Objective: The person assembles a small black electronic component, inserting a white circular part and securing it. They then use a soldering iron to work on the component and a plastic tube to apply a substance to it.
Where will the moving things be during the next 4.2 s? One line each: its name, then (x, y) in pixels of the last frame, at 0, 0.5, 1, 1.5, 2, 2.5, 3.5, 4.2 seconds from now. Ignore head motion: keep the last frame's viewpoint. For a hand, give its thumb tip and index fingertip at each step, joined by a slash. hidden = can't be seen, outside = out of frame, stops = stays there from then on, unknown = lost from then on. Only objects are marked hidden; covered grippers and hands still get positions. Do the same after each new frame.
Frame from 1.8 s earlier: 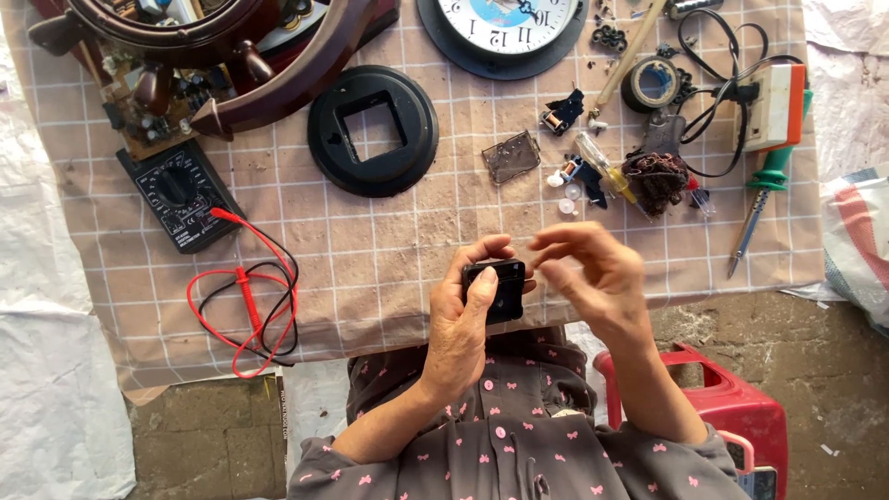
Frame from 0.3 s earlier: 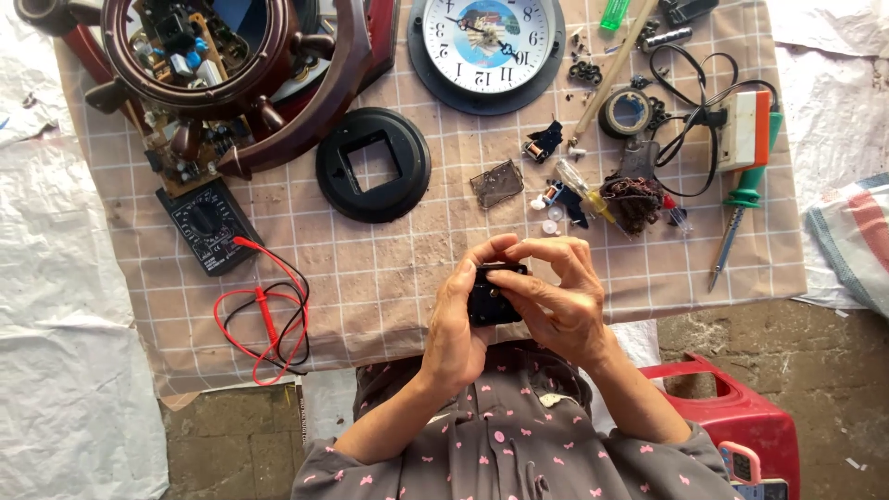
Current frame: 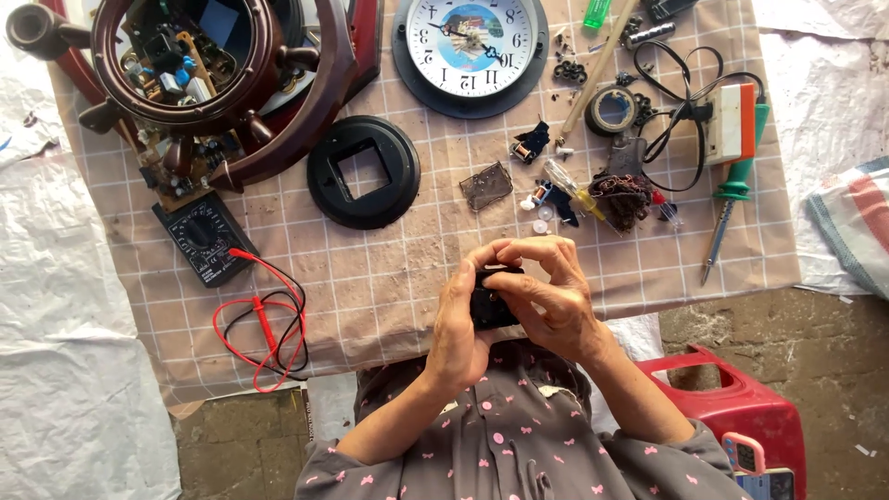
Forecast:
black square clock movement case: (493, 297) (504, 305) (498, 315) (477, 301) (474, 303) (484, 296) stops
left hand: (459, 262)/(505, 243) (468, 262)/(524, 247) (462, 272)/(517, 251) (465, 272)/(490, 235) (488, 287)/(494, 243) (485, 269)/(499, 242) (489, 273)/(499, 242) (448, 259)/(491, 242)
right hand: (499, 284)/(488, 282) (516, 291)/(511, 280) (499, 303)/(485, 297) (512, 299)/(529, 268) (527, 287)/(498, 294) (552, 268)/(530, 263) (507, 269)/(516, 264) (504, 301)/(495, 279)

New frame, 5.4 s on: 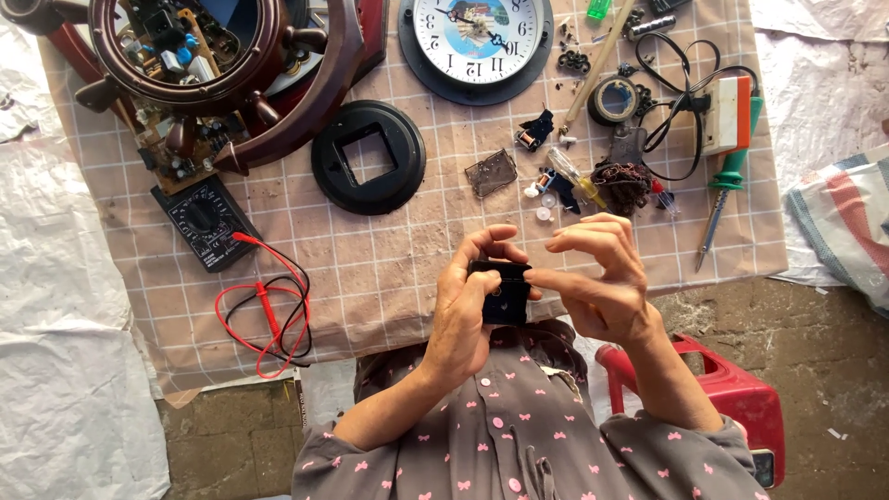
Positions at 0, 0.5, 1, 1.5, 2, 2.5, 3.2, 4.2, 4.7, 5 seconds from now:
black square clock movement case: (501, 293) (506, 305) (502, 326) (479, 288) (486, 270) (480, 266) (490, 262) stops
left hand: (499, 274)/(513, 233) (509, 291)/(529, 258) (503, 310)/(520, 285) (474, 278)/(480, 247) (473, 254)/(474, 220) (475, 250)/(485, 244) (478, 248)/(496, 235) (481, 247)/(496, 236) (481, 248)/(497, 240) (484, 251)/(504, 242)
right hand: (562, 272)/(528, 279) (528, 290)/(528, 304) (531, 315)/(518, 318) (526, 265)/(509, 243) (506, 256)/(504, 264) (496, 255)/(502, 261) (513, 248)/(512, 260) (512, 250)/(515, 259) (509, 253)/(511, 259) (516, 253)/(516, 258)

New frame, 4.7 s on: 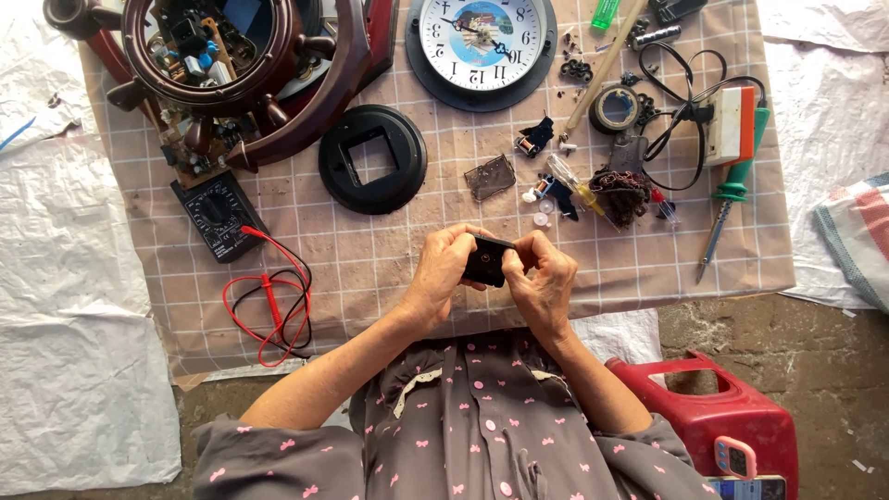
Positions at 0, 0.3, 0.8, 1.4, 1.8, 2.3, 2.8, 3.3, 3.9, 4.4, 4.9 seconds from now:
black square clock movement case: (488, 261) (489, 261) (489, 265) (489, 261) (488, 261) (467, 252) (466, 252) (463, 248) (451, 244) (461, 255) (464, 259)
green-handled soldering iron: (731, 192) (731, 192) (731, 192) (731, 192) (731, 192) (731, 192) (742, 187) (761, 191) (731, 189) (733, 201) (593, 242)
left hand: (479, 245)/(495, 239) (481, 248)/(502, 240) (480, 247)/(487, 246) (489, 241)/(482, 243) (483, 241)/(478, 242) (467, 240)/(477, 224) (482, 248)/(480, 216) (482, 246)/(479, 216) (467, 240)/(465, 216) (480, 245)/(477, 232) (481, 243)/(474, 233)
right hand: (507, 252)/(509, 258) (514, 252)/(513, 257) (514, 255)/(514, 262) (513, 254)/(515, 260) (508, 249)/(506, 260) (541, 229)/(544, 217) (728, 190)/(750, 170) (744, 193)/(751, 188) (716, 191)/(743, 181) (745, 214)/(731, 189) (610, 229)/(595, 233)

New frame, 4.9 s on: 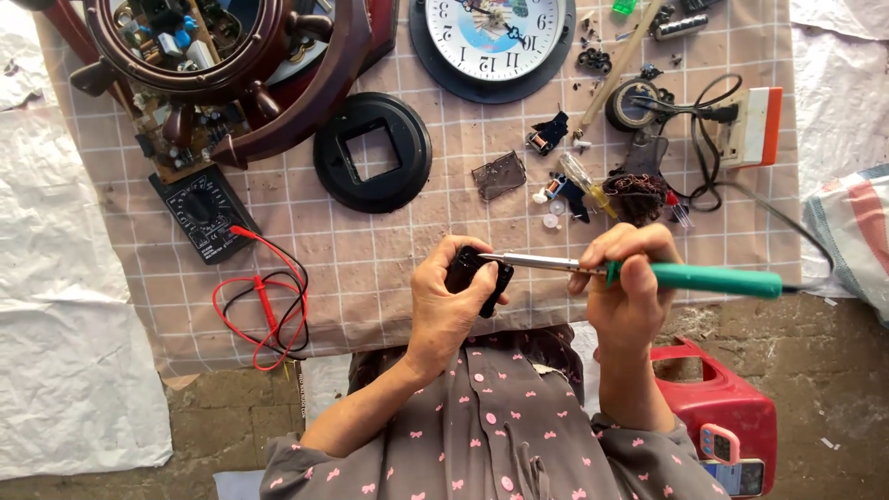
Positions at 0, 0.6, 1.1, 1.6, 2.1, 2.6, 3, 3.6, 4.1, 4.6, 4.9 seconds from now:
black square clock movement case: (479, 281) (483, 288) (487, 290) (484, 291) (485, 293) (470, 286) (479, 287) (490, 295) (488, 296) (484, 297) (480, 298)
green-handled soldering iron: (622, 274) (620, 309) (631, 311) (664, 317) (660, 322) (695, 194) (664, 154) stops
left hand: (498, 264)/(491, 252) (499, 281)/(499, 265) (507, 280)/(505, 267) (499, 272)/(496, 261) (490, 269)/(496, 268) (469, 259)/(478, 256) (461, 256)/(485, 256) (470, 269)/(498, 263) (473, 269)/(498, 264) (466, 265)/(490, 266) (464, 261)/(487, 266)
right hand: (641, 259)/(621, 258) (618, 306)/(605, 301) (639, 310)/(623, 302) (681, 302)/(657, 304) (675, 307)/(654, 307) (711, 201)/(702, 188) (695, 181)/(701, 168) (514, 278)/(520, 267) (507, 273)/(505, 274) (504, 270)/(506, 271) (502, 282)/(508, 281)

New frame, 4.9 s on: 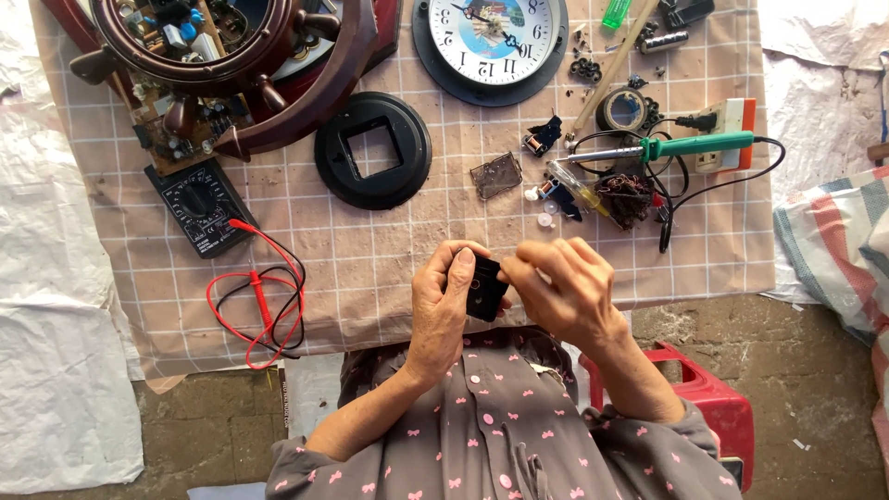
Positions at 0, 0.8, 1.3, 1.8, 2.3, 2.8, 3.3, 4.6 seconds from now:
left hand: (467, 249)/(488, 255) (464, 246)/(486, 252) (464, 250)/(492, 255) (481, 265)/(492, 261) (482, 263)/(493, 259) (486, 257)/(498, 261) (479, 259)/(493, 258) (475, 267)/(486, 263)
right hand: (504, 269)/(508, 269) (525, 279)/(505, 273) (530, 274)/(498, 273) (524, 276)/(499, 279) (513, 283)/(502, 284) (503, 274)/(504, 279) (498, 272)/(496, 270) (498, 290)/(493, 286)

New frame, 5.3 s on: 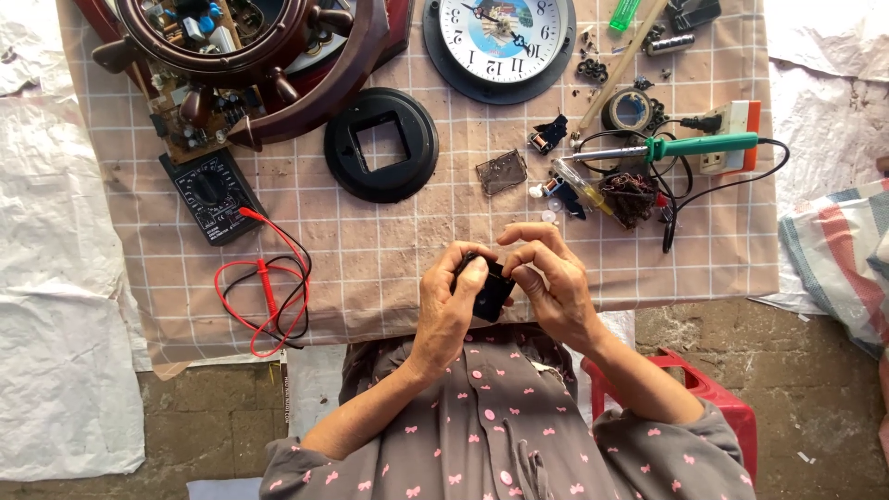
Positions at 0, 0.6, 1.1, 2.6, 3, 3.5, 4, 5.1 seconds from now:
left hand: (483, 255)/(500, 256) (478, 277)/(486, 267) (481, 272)/(486, 250) (475, 257)/(477, 233) (479, 252)/(482, 233) (481, 252)/(483, 230) (475, 270)/(479, 244) (493, 265)/(505, 251)
right hand: (515, 268)/(506, 272) (499, 279)/(495, 276) (512, 258)/(511, 239) (526, 249)/(524, 234) (521, 253)/(513, 254) (519, 255)/(505, 261) (514, 287)/(496, 281) (514, 277)/(511, 272)

